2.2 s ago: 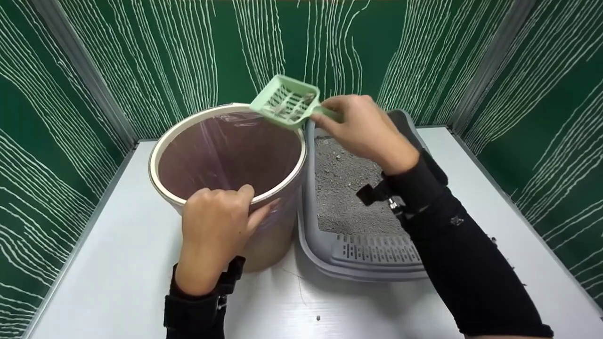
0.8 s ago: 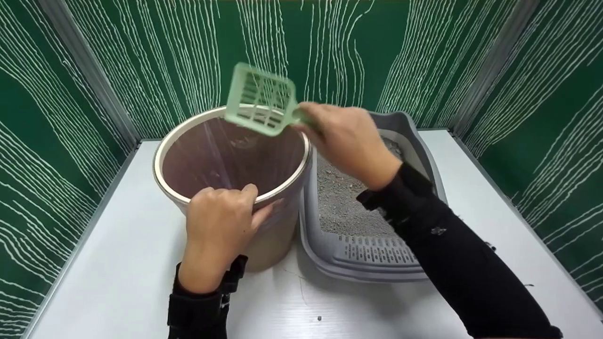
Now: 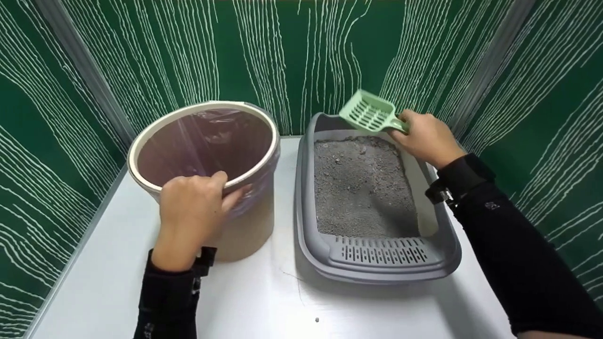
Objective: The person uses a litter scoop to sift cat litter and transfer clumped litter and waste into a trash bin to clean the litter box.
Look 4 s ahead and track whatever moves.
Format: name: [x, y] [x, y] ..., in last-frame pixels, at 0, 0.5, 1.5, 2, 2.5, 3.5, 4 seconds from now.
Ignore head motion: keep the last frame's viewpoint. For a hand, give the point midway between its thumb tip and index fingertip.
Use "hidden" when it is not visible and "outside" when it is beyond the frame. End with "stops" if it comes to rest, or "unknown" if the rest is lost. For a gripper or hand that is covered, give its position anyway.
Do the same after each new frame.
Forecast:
green slotted litter scoop: [372, 114] [397, 138] [406, 146] [430, 161] [444, 157] [452, 158] [456, 164]
left hand: [244, 193] [276, 191] [321, 227] [296, 198] [325, 210] [336, 243] [296, 203]
right hand: [406, 128] [428, 144] [444, 165] [460, 196] [471, 188] [491, 190] [479, 188]

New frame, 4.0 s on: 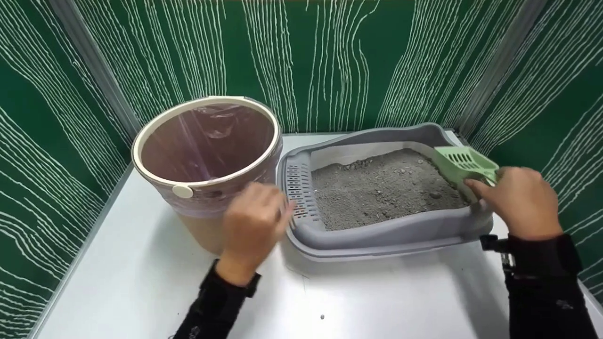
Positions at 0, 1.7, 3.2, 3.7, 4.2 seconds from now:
green slotted litter scoop: [466, 163] [438, 200] [410, 174] [411, 165] [412, 155]
left hand: [303, 200] [273, 174] stops
right hand: [490, 187] [465, 184] [441, 177] unknown

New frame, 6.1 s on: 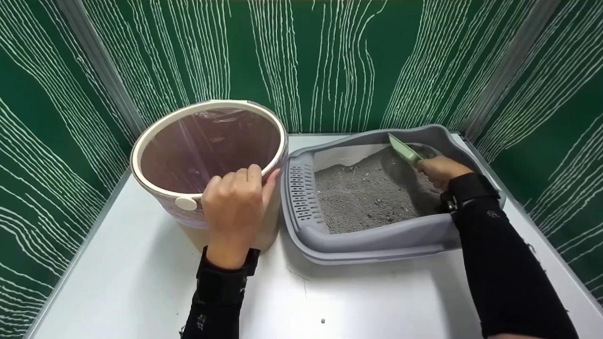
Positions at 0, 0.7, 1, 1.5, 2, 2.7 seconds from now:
green slotted litter scoop: [406, 151] [404, 155] [404, 157] [393, 158] [353, 112] [247, 119]
right hand: [432, 169] [428, 170] [428, 174] [421, 174] [383, 128] [301, 124]

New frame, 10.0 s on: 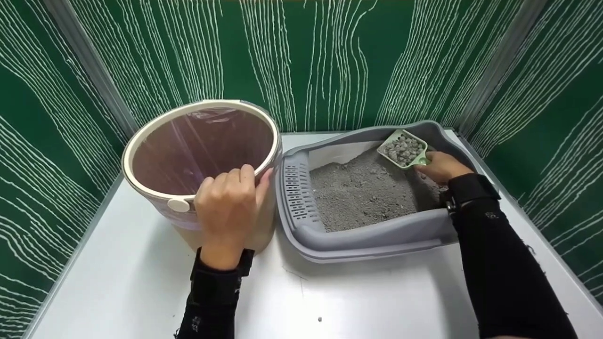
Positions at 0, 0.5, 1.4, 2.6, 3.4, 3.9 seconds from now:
green slotted litter scoop: [404, 151] [395, 149] [394, 153] [390, 155] [351, 124] [261, 105]
right hand: [429, 162] [420, 164] [423, 162] [421, 167] [386, 132] [301, 113]

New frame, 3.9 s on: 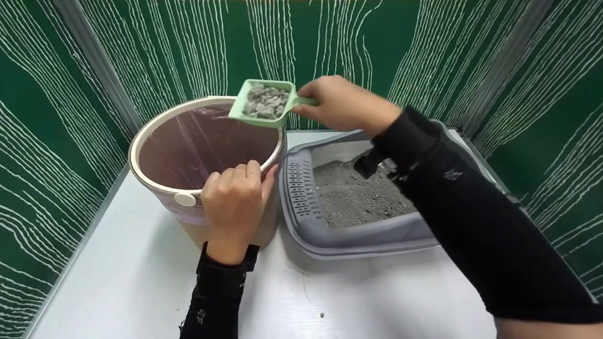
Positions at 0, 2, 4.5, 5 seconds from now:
green slotted litter scoop: [268, 103] hidden [418, 152] [417, 147]

